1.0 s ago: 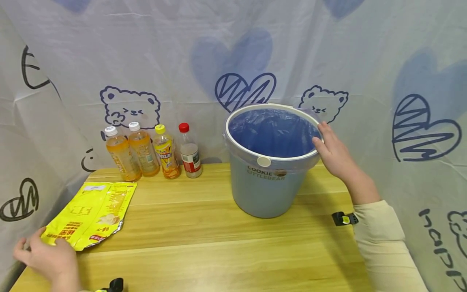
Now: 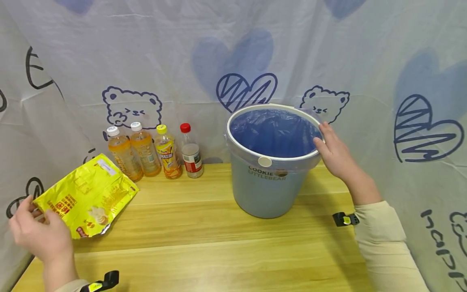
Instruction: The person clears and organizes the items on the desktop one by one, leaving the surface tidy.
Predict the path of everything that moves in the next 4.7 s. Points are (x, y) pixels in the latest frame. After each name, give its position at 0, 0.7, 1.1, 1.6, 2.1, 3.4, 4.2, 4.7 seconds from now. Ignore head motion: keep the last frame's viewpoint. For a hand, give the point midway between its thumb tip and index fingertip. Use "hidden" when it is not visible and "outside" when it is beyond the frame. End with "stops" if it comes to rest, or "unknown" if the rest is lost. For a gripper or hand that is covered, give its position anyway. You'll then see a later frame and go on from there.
yellow chip bag: (88, 197) (85, 191) (93, 186) (109, 185) (125, 183) (153, 161) (157, 136) (168, 121)
left hand: (44, 199) (48, 185) (62, 179) (87, 172) (105, 167) (123, 151) (114, 141) (124, 132)

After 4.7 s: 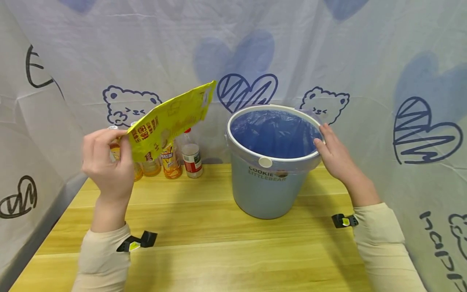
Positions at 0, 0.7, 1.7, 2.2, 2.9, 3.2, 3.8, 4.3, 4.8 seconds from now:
yellow chip bag: (169, 121) (194, 120) (227, 133) (234, 135) (246, 136) (249, 148) stops
left hand: (126, 132) (146, 129) (185, 140) (193, 141) (205, 147) (208, 149) (207, 155) (200, 160) (192, 157)

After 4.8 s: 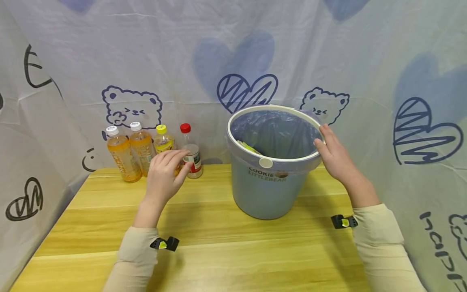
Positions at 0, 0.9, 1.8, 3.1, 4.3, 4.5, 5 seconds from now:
clear bottle with red cap: (190, 152) (190, 152) (190, 152) (195, 154) (194, 155) (194, 151) (192, 140)
left hand: (192, 158) (185, 144) (188, 141) (193, 145) (193, 144) (192, 141) (185, 131)

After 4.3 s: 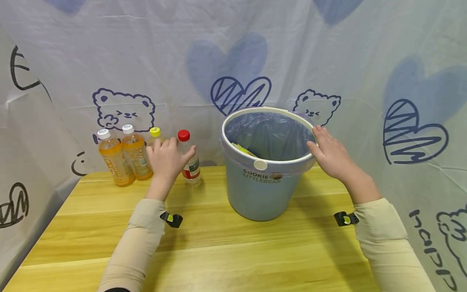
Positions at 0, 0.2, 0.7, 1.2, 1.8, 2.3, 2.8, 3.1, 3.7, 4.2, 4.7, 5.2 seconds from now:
clear bottle with red cap: (188, 158) (188, 154) (185, 142) (180, 130) (182, 115) (187, 103) (201, 104) (214, 113) (229, 122) (235, 126) (257, 154) (257, 154)
left hand: (187, 146) (185, 144) (179, 134) (170, 122) (166, 109) (169, 100) (183, 103) (196, 109) (211, 121) (218, 126) (220, 129) (212, 139)

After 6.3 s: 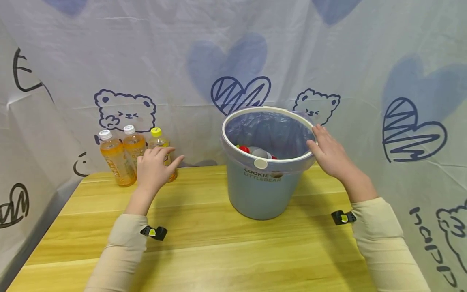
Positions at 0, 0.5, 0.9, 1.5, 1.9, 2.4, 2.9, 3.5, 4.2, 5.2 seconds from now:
orange drink bottle with yellow cap: (162, 151) (162, 151) (162, 151) (162, 151) (162, 151) (163, 155) (165, 159) (168, 163) (176, 159) (180, 134)
left hand: (181, 153) (163, 151) (158, 151) (159, 144) (161, 142) (161, 142) (163, 148) (167, 153) (171, 152) (170, 136)

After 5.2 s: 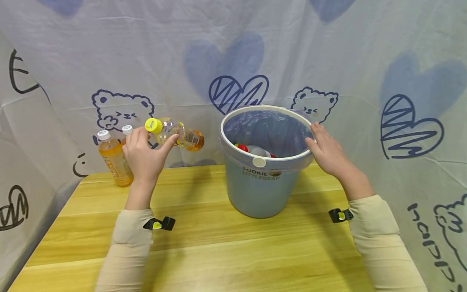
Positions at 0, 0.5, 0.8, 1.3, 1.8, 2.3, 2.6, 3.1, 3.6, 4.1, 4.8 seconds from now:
orange drink bottle with yellow cap: (177, 134) (181, 117) (184, 109) (193, 103) (206, 107) (220, 118) (228, 124) (233, 123) (260, 146) stops
left hand: (169, 135) (172, 120) (174, 114) (182, 110) (190, 112) (202, 120) (209, 124) (215, 123) (218, 126) (213, 136) (201, 155)

